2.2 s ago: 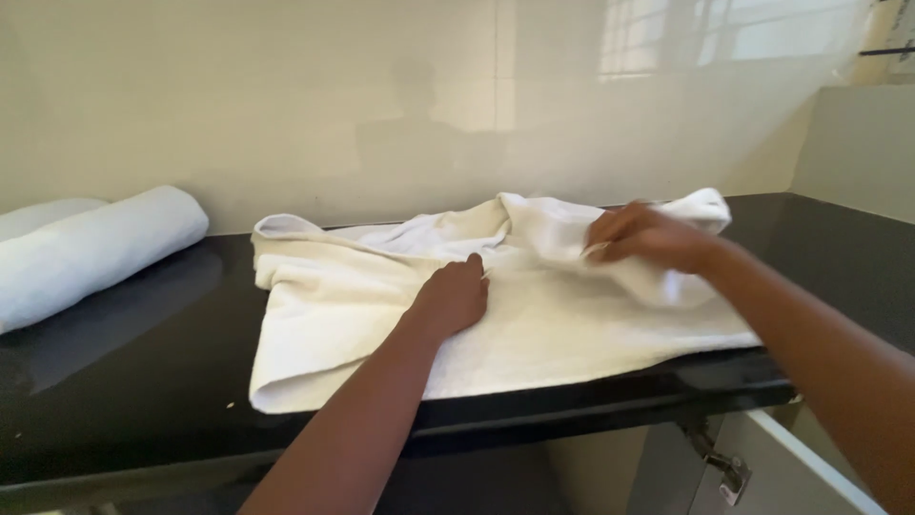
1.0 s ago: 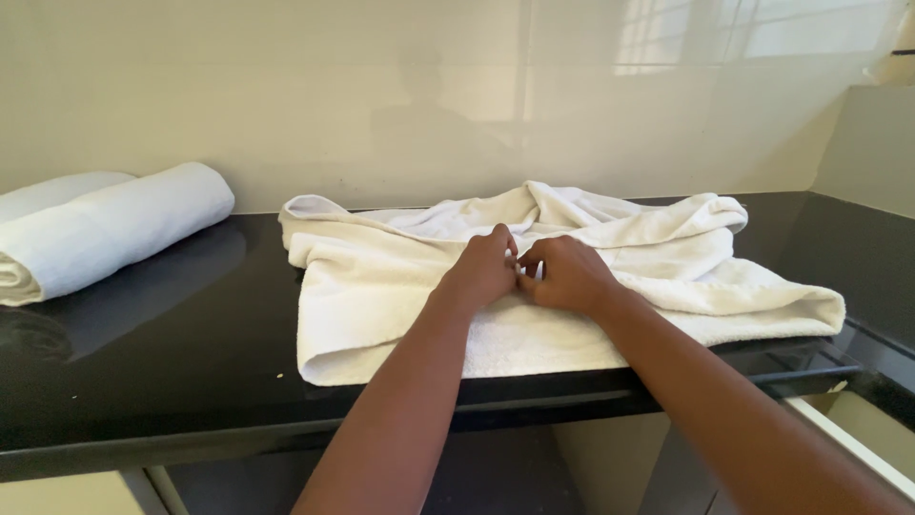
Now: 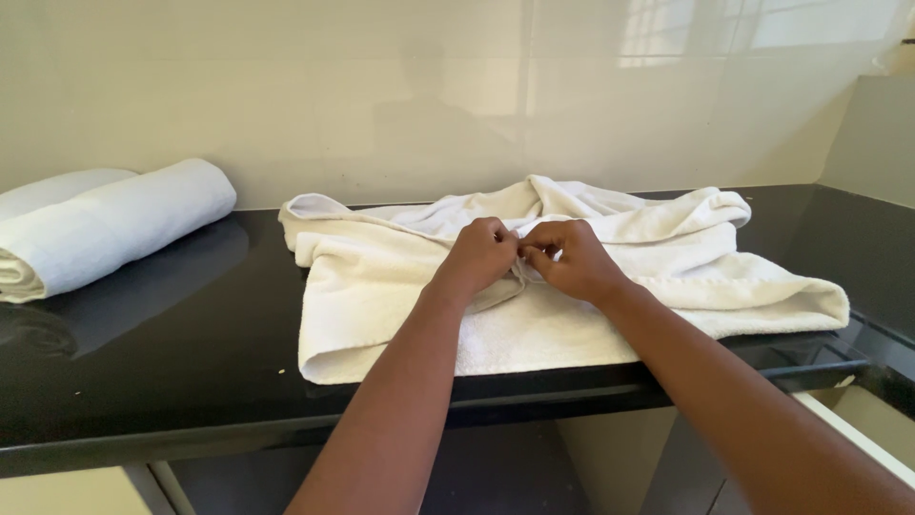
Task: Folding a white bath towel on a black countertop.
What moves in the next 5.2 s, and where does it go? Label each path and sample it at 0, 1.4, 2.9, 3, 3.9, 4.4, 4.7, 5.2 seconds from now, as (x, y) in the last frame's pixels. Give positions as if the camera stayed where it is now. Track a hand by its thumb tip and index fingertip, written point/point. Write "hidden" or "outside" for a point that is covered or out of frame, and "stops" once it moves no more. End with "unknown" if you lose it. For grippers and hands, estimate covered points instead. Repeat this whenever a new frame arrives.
white bath towel: (532, 296) (504, 284) (381, 179) (379, 178) (284, 128) (273, 122) (253, 130) (276, 126)
left hand: (519, 234)/(510, 251) (390, 215)/(365, 216) outside outside outside outside outside outside
right hand: (529, 253)/(521, 250) (390, 222)/(418, 224) outside outside outside (537, 59)/(509, 64) (508, 122)/(479, 109) (535, 97)/(534, 117)

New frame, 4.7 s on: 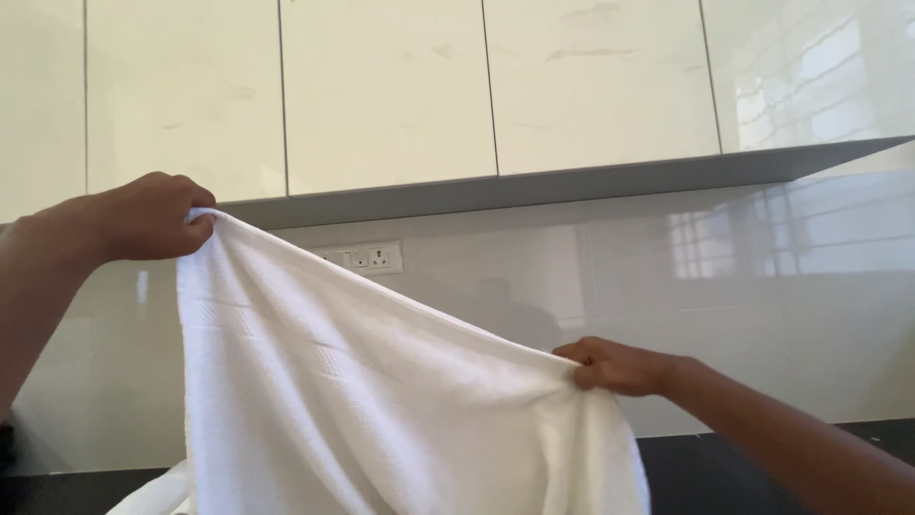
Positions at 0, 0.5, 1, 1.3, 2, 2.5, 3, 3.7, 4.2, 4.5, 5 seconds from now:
white bath towel: (393, 408) (409, 404) (397, 417) (455, 313) (532, 187) (551, 187) (535, 196) (552, 209) (535, 261) (537, 326) outside
left hand: (201, 223)/(202, 225) (211, 222)/(207, 231) (205, 228)/(204, 226) (176, 173)/(176, 172) (165, 83)/(169, 108) (208, 79)/(210, 91) (200, 90)/(200, 116) (230, 139)/(230, 138) (233, 104)/(215, 88) (237, 159)/(238, 162) (287, 404)/(262, 420)
right hand: (580, 382)/(554, 368) (599, 359)/(601, 371) (611, 399)/(623, 409) (682, 198)/(710, 208) outside/(897, 4) (906, 6)/(899, 7) (898, 11)/outside (860, 82)/(910, 92) (838, 49)/(854, 61) (870, 113)/(875, 117) (880, 392)/(874, 393)

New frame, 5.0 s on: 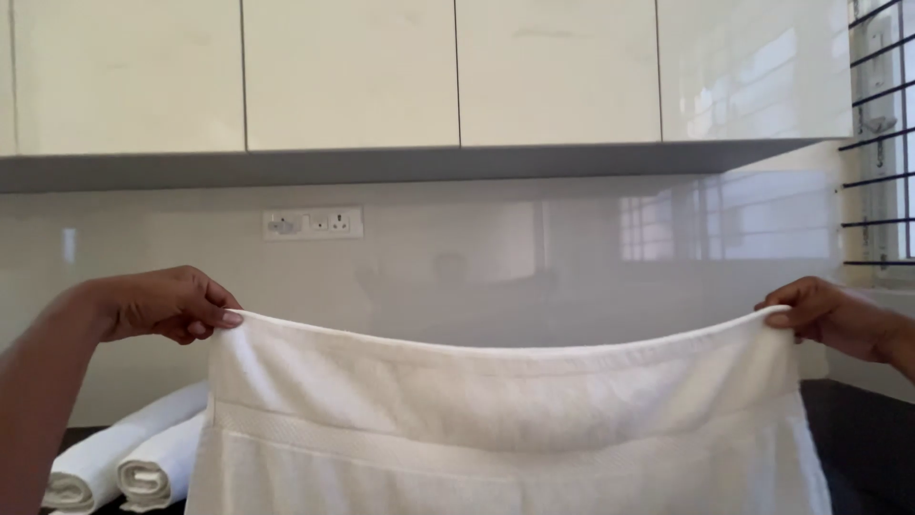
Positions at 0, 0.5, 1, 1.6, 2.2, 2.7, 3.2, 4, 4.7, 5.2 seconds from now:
white bath towel: (503, 436) (515, 502) (505, 496) (498, 483) (492, 485) (494, 502) (503, 505) (501, 500) (510, 498) (497, 488)
left hand: (244, 320)/(218, 334) (256, 459)/(240, 459) (317, 507)/(311, 506) (334, 493)/(328, 477) (320, 469)/(317, 458) (338, 449)/(331, 452) (310, 462)/(317, 429) (394, 457)/(343, 442) (410, 463)/(374, 473) (334, 480)/(331, 482)
right hand: (766, 321)/(762, 324) (736, 420)/(724, 417) (656, 470)/(672, 476) (615, 459)/(628, 445) (616, 454)/(625, 441) (624, 459)/(628, 444) (626, 456)/(631, 441) (615, 446)/(625, 429) (596, 449)/(610, 459) (655, 450)/(654, 456)

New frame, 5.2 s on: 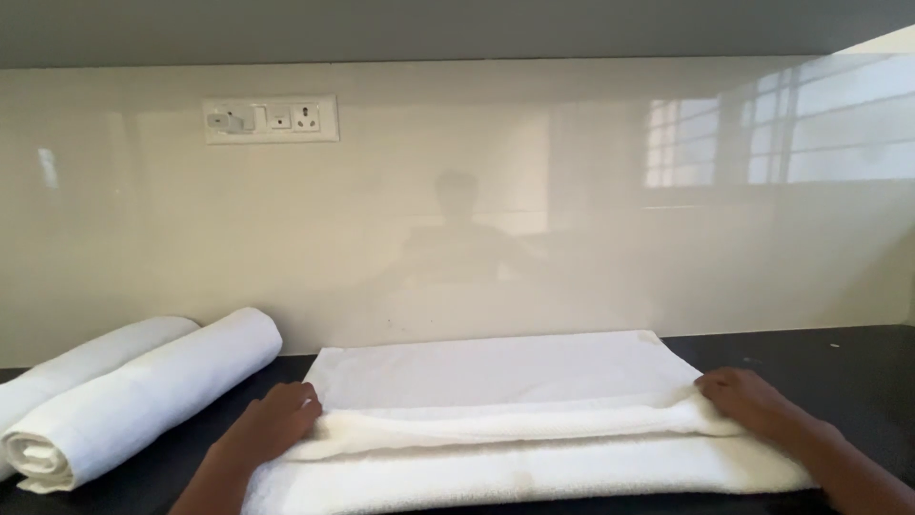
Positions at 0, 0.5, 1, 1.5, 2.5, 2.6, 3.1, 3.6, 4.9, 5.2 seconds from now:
white bath towel: (508, 422) (510, 430) (508, 431) (507, 431) (514, 437) (519, 465) (514, 472) (514, 472) (516, 489) (516, 491)
left hand: (312, 409)/(310, 410) (297, 422)/(287, 426) (278, 424)/(277, 429) (274, 428)/(288, 416) (168, 390)/(193, 397) (144, 424)/(178, 434) (365, 432)/(366, 429) (324, 471)/(319, 441) (256, 466)/(239, 468) (241, 464)/(219, 474)
right hand: (704, 386)/(698, 392) (715, 402)/(725, 408) (720, 402)/(722, 396) (723, 409)/(727, 399) (896, 391)/(887, 380) outside (666, 436)/(677, 440) (684, 461)/(697, 431) (747, 440)/(760, 420) (743, 442)/(757, 424)

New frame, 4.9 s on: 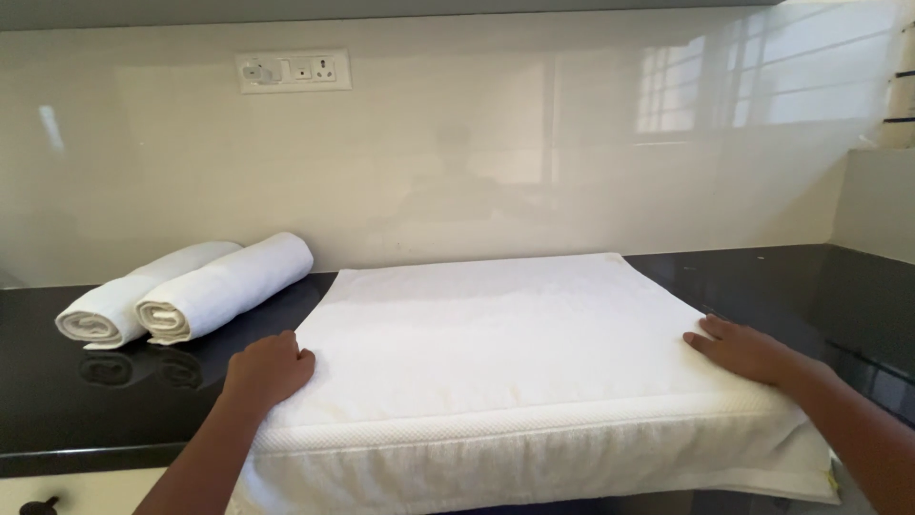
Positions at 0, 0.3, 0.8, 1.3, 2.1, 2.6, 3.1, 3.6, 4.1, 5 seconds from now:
left hand: (304, 354)/(290, 357) (294, 350)/(277, 358) (295, 357)/(277, 366) (294, 354)/(280, 364) (285, 363)/(256, 381) (266, 402)/(245, 415) (258, 379)/(243, 374) (246, 419)/(237, 417) (230, 464)/(255, 415) (211, 469)/(261, 431)
right hand: (691, 335)/(704, 323) (687, 338)/(702, 327) (690, 340)/(711, 335) (726, 347)/(746, 360) (744, 355)/(763, 363) (777, 369)/(800, 384) (774, 351)/(788, 378) (788, 379)/(797, 390) (795, 411)/(743, 366) (786, 405)/(762, 379)

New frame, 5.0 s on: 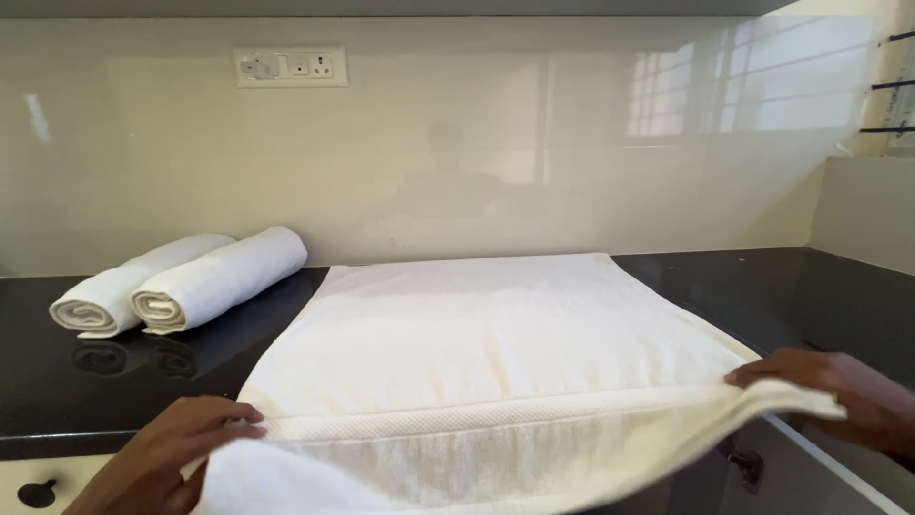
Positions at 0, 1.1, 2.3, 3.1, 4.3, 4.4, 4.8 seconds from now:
white bath towel: (493, 375) (486, 333) (487, 341) (498, 349) (488, 345) stops
left hand: (203, 462)/(255, 424) (281, 336)/(262, 353) (275, 357)/(259, 359) (277, 326)/(255, 328) (288, 332)/(266, 337) stops
right hand: (768, 403)/(745, 378) (724, 315)/(725, 324) (715, 342)/(727, 344) (711, 323)/(728, 330) (688, 322)/(702, 320) (690, 323)/(705, 319) (689, 307)/(706, 307)

